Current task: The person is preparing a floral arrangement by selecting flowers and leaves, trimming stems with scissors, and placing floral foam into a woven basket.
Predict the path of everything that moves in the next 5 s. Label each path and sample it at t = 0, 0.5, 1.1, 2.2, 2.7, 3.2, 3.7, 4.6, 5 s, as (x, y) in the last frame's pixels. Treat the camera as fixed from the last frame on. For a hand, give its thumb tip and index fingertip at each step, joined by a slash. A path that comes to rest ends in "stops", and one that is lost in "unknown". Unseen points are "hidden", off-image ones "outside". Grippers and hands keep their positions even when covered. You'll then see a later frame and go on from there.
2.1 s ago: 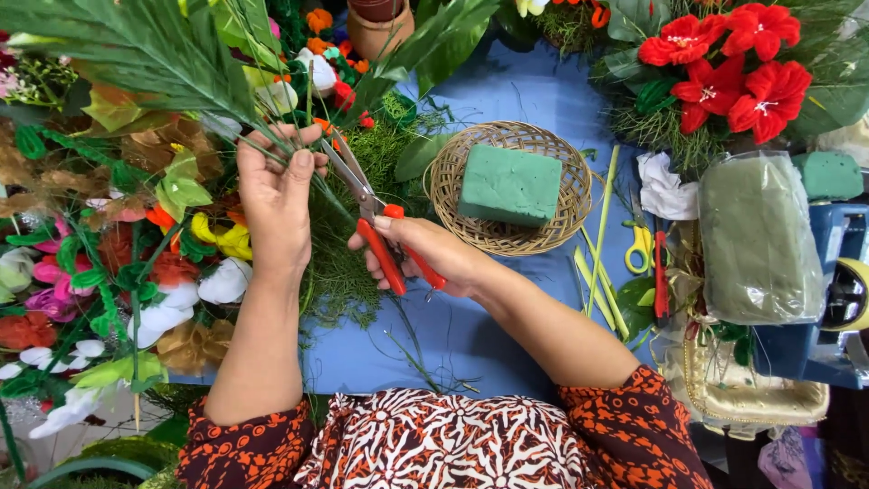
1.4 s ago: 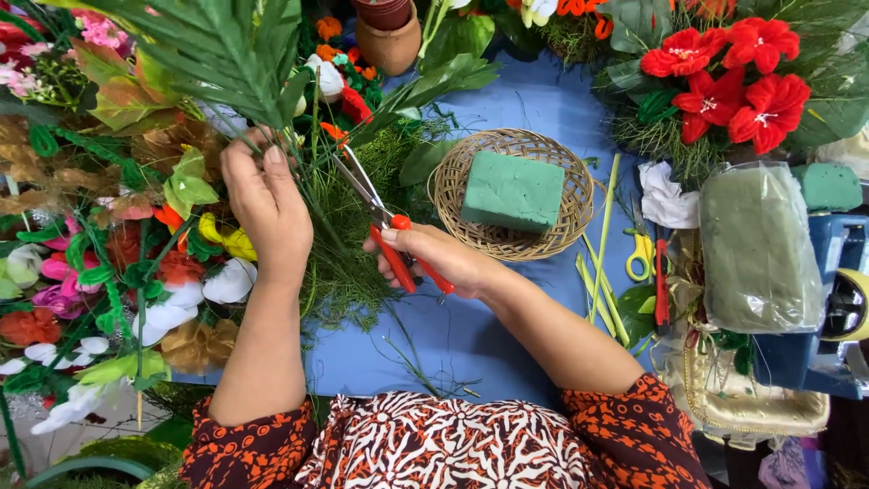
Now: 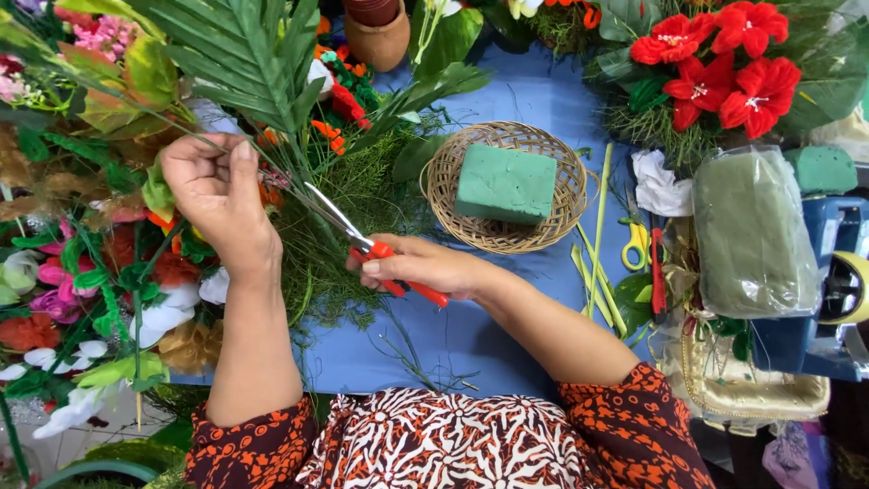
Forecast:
red-handled scissors: (364, 247) (421, 260) (447, 271) (329, 196) (326, 202) (324, 198) (319, 210) (317, 207) (360, 155)
green palm leaf bunch with long stems: (282, 115) (246, 108) (264, 138) (277, 112) stops
sprig of green and brown maple-like leaves: (133, 98) (118, 107) (109, 108) outside outside outside (13, 120) (21, 133) (71, 108)
left hand: (239, 139)/(212, 140) (196, 149)/(185, 156) (190, 138)/(164, 121) (112, 39)/(128, 50) (118, 46)/(134, 28) (127, 43)/(129, 29) (122, 43)/(116, 36) (173, 60)/(172, 75) (290, 100)/(250, 91)
right hand: (367, 273)/(352, 270) (427, 302)/(433, 264) (453, 316)/(451, 261) (322, 218)/(309, 219) (321, 227)/(312, 223) (321, 225)/(310, 220) (315, 240)/(308, 227) (316, 238)/(309, 218) (349, 197)/(335, 173)

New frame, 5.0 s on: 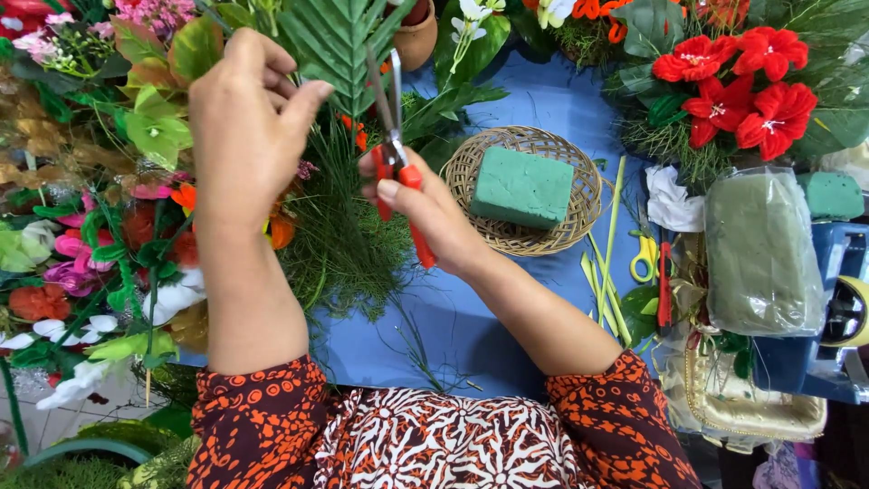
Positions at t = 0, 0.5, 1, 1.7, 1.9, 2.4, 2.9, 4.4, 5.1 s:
red-handled scissors: (395, 149) (418, 140) (412, 139) (370, 185) (368, 190) (371, 179) (371, 170) (376, 161) (371, 174)
green palm leaf bunch with long stems: (350, 95) (353, 84) (324, 61) (265, 57) (260, 58) (296, 71) (306, 64) (323, 106) (295, 66)
left hand: (332, 90)/(295, 79) (364, 113)/(330, 113) (334, 84)/(317, 93) (260, 69)/(278, 55) (260, 74)/(277, 64) (295, 84)/(293, 84) (311, 81)/(304, 84) (334, 136)/(337, 122) (301, 76)/(299, 93)
right hand: (382, 189)/(368, 165) (407, 168)/(389, 143) (399, 173)/(381, 152) (366, 214)/(351, 206) (364, 222)/(348, 202) (367, 207)/(351, 200) (376, 187)/(348, 200) (393, 154)/(349, 203) (381, 188)/(348, 210)

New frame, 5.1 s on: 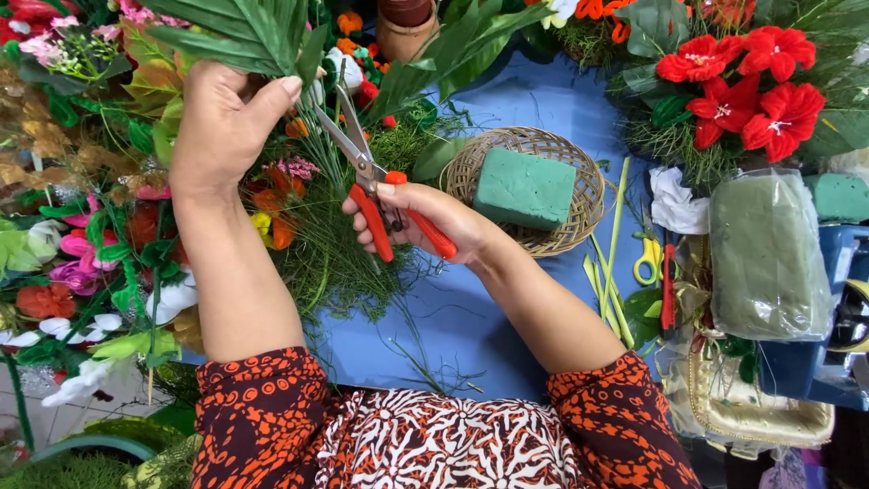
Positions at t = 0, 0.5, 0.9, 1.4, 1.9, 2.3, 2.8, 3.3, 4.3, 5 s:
green palm leaf bunch with long stems: (288, 65) (307, 78) (332, 98) (322, 102) (325, 108) (344, 111) (342, 109) (337, 104) (354, 108) (322, 115)
left hand: (300, 76)/(298, 92) (317, 89)/(316, 89) (341, 119)/(339, 104) (332, 128)/(332, 113) (332, 128)/(332, 115) (347, 131)/(352, 112) (344, 133)/(336, 71) (343, 134)/(307, 139) (350, 134)/(359, 105) (334, 140)/(353, 109)
right hand: (379, 187)/(347, 209) (379, 192)/(352, 220) (381, 189)/(352, 208) (370, 197)/(344, 205) (356, 198)/(351, 215) (358, 197)/(356, 214) (356, 198)/(361, 218) (357, 198)/(359, 218) (356, 202)/(363, 220) (354, 197)/(344, 216)

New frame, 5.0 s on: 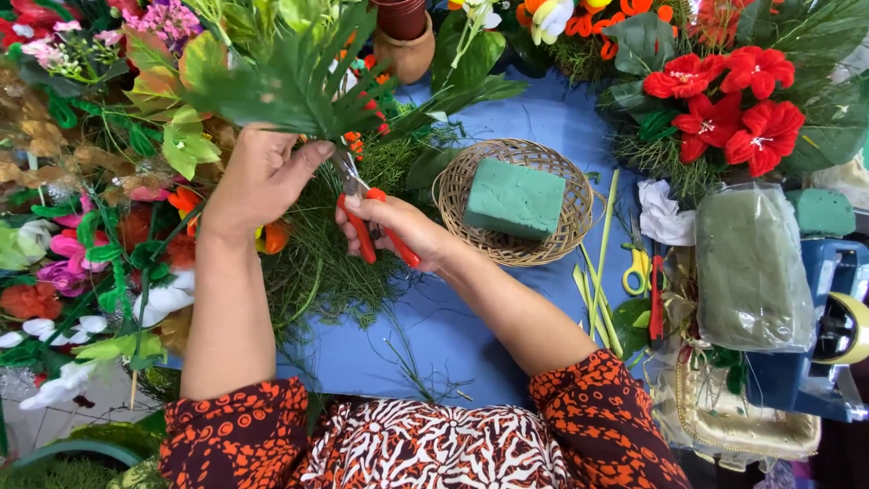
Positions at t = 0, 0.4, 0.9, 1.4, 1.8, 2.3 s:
red-handled scissors: (354, 189) (354, 185) (357, 180) (349, 196) (396, 223) (564, 298)
green palm leaf bunch with long stems: (318, 120) (301, 124) (283, 127) (254, 110) (231, 109) (238, 103)
left hand: (329, 144)/(348, 114) (335, 141)/(324, 116) (322, 138)/(327, 138) (273, 125)/(275, 121) (234, 126)/(244, 128) (238, 118)/(231, 130)
right hand: (348, 201)/(338, 220) (345, 197)/(339, 214) (356, 185)/(339, 209) (350, 199)/(337, 224) (386, 243)/(377, 248) (549, 332)/(561, 288)

